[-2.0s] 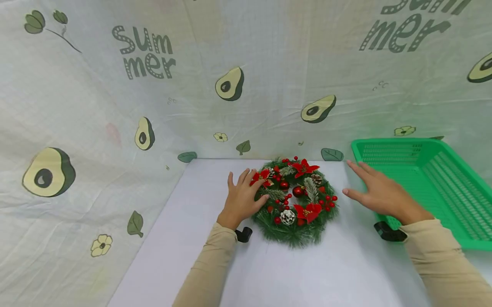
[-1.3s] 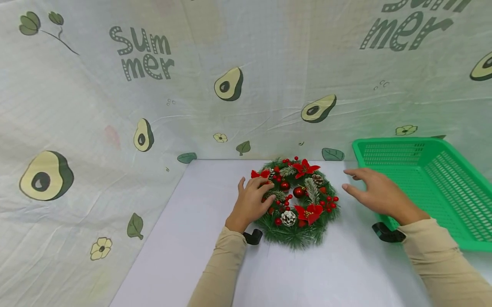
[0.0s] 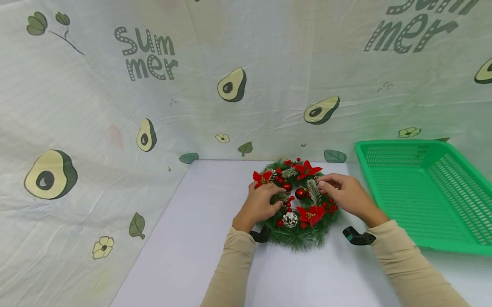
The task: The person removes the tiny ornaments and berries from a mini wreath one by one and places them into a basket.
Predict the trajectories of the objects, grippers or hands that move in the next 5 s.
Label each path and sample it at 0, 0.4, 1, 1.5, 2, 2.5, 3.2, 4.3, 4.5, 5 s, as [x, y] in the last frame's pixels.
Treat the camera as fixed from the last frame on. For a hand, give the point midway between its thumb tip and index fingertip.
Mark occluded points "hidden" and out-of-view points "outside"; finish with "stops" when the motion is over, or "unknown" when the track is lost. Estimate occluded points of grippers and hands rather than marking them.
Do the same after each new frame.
left hand: [286, 198] [286, 196] [279, 193] [275, 189] [271, 187] [270, 186] [269, 188] [275, 190] stops
right hand: [322, 184] [315, 184] [301, 181] [296, 181] [288, 181] [279, 187] stops

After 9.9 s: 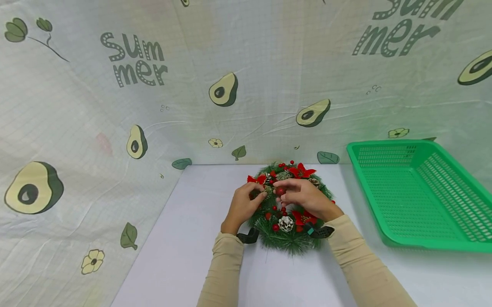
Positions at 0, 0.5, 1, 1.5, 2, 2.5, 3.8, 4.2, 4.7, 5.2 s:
small red bauble: [281, 191] [280, 186] [285, 181] [293, 177] [307, 171] [331, 166] [378, 170] [386, 172] [398, 173] [403, 173]
right hand: [280, 192] [279, 188] [283, 181] [291, 177] [304, 171] [330, 168] [378, 170] [386, 174] [397, 174] [402, 171]

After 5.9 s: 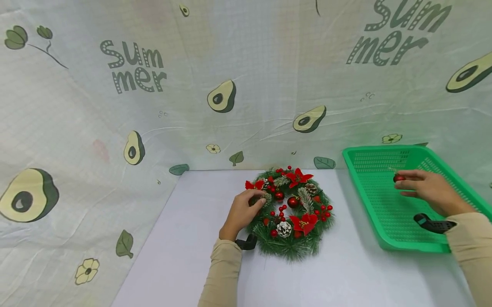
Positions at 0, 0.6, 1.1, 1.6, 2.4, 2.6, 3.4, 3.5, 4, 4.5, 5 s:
small red bauble: [399, 178] [400, 186] [398, 189] [385, 196] stops
right hand: [400, 179] [404, 187] [406, 189] [400, 184] [364, 169] [356, 169] [316, 178] [315, 181] [303, 189] [298, 194] [300, 197]

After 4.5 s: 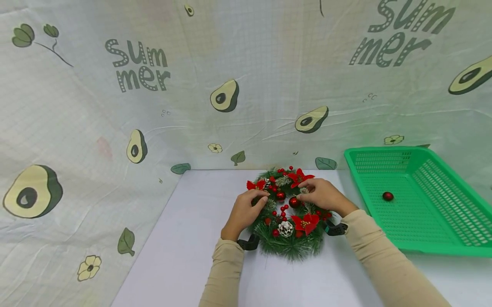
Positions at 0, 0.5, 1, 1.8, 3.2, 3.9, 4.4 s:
shiny red bauble: [294, 202] [295, 202] [296, 200] [301, 205] [296, 186] [301, 187] [300, 186]
left hand: [270, 199] [270, 198] [269, 198] [269, 198] [278, 201] [295, 204] [300, 206]
right hand: [300, 193] [302, 197] [307, 198] [308, 201] [305, 186] stops

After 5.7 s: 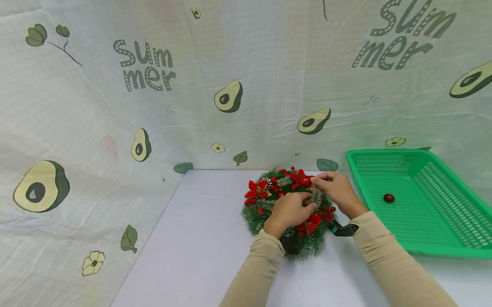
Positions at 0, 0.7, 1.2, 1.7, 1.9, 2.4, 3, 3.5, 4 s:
shiny red bauble: [306, 182] [306, 181] [306, 179] [308, 178] [309, 178] [311, 177] [315, 175] [322, 175] [340, 174]
right hand: [316, 180] [315, 182] [316, 179] [319, 179] [319, 179] [322, 175] [325, 172] [332, 173] [349, 173]

